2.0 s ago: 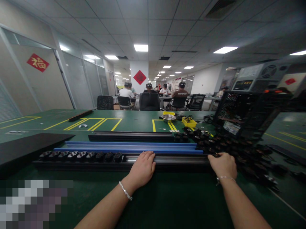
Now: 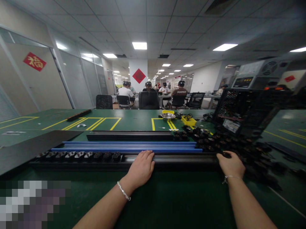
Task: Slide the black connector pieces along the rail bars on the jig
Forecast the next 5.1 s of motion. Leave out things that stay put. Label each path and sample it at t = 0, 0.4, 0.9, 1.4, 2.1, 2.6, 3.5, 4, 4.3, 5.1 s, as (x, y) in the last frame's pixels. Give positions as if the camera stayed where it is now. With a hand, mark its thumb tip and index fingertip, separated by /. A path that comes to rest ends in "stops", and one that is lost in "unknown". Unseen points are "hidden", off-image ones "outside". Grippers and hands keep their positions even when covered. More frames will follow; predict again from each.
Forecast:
black connector piece: (116, 156) (116, 156) (116, 156) (118, 156) (120, 156) (121, 157) (128, 156) (133, 156) (135, 156) (140, 156)
left hand: (154, 162)/(156, 154) (155, 162)/(155, 154) (154, 162)/(155, 154) (129, 156)/(130, 150) (117, 158)/(119, 154) (117, 158)/(120, 155) (126, 159)/(128, 154) (131, 159)/(132, 154) (133, 158)/(134, 154) (139, 159)/(140, 154)
right hand: (219, 154)/(223, 153) (223, 154)/(227, 154) (224, 159)/(224, 159) (228, 158)/(227, 159) (189, 155)/(185, 153) stops

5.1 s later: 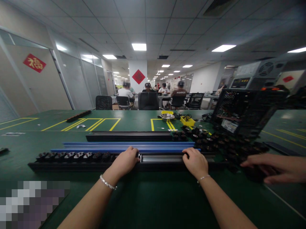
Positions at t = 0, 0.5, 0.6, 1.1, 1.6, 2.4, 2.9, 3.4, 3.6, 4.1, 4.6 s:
black connector piece: (139, 156) (142, 156) (142, 156) (144, 156) (145, 156) (150, 156) (151, 156) (153, 156) (153, 156) (155, 157) (158, 157)
left hand: (138, 159)/(138, 154) (142, 159)/(142, 154) (142, 159)/(143, 154) (145, 159)/(145, 152) (145, 160)/(145, 152) (148, 159)/(150, 151) (148, 159)/(151, 151) (148, 160)/(151, 153) (148, 160)/(152, 154) (149, 161)/(153, 154) (151, 164)/(155, 156)
right hand: (187, 154)/(183, 153) (186, 154)/(183, 153) (187, 155)/(183, 153) (186, 154)/(183, 153) (187, 154)/(183, 153) (172, 156)/(168, 151) (155, 160)/(154, 153) (153, 159)/(155, 155) (152, 159)/(154, 154) (155, 158)/(156, 154) (157, 158)/(158, 155)

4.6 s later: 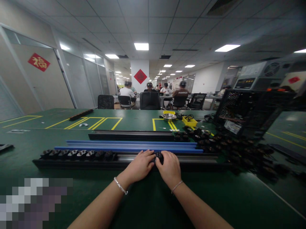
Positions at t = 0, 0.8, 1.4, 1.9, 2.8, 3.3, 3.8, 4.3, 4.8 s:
black connector piece: (160, 156) (166, 156) (168, 156) (170, 156) (175, 156) (178, 155) (181, 156) (183, 155) (185, 155)
right hand: (159, 158)/(160, 155) (164, 156)/(166, 155) (166, 156)/(168, 156) (168, 156)/(169, 156) (173, 156)/(175, 157) (177, 155)/(179, 158) (179, 155)/(181, 158) (181, 155)/(184, 157) (183, 154)/(187, 156)

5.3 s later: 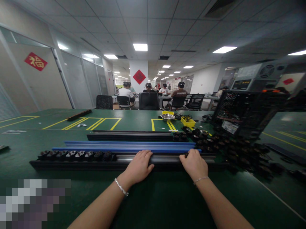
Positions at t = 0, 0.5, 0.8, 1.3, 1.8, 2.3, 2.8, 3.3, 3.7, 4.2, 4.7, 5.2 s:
black connector piece: (187, 155) (190, 155) (193, 155) (196, 155) (197, 155) (199, 154) (203, 154) (205, 154) (207, 155) (209, 155) (212, 154) (214, 155)
right hand: (185, 154)/(188, 155) (188, 153)/(192, 155) (190, 153)/(194, 155) (193, 152)/(197, 154) (194, 153)/(198, 154) (196, 152)/(201, 153) (200, 152)/(205, 153) (203, 153)/(208, 153) (204, 153)/(209, 154) (206, 153)/(210, 154) (208, 152)/(213, 153) (210, 152)/(214, 153)

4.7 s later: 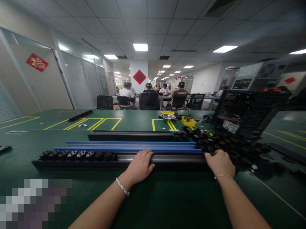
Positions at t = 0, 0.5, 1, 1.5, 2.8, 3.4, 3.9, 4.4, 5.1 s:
black connector piece: (213, 154) (215, 154) (216, 154) (217, 154) (225, 155) (226, 155) (230, 157) hidden hidden
right hand: (209, 152)/(214, 153) (210, 152)/(215, 153) (211, 152)/(216, 153) (212, 152)/(217, 153) (218, 153)/(223, 153) (221, 154)/(225, 153) (224, 155)/(227, 155) (230, 160)/(225, 159) (204, 151)/(199, 150)

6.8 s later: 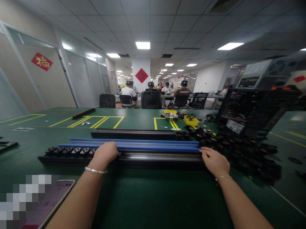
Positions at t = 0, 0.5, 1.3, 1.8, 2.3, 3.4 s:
black connector piece: (118, 155) (119, 155) (123, 156) (126, 155) (129, 155) (134, 154)
left hand: (117, 153)/(114, 153) (118, 153)/(116, 154) (121, 153)/(119, 156) (125, 153)/(122, 155) (128, 153)/(125, 155) (133, 153)/(130, 155)

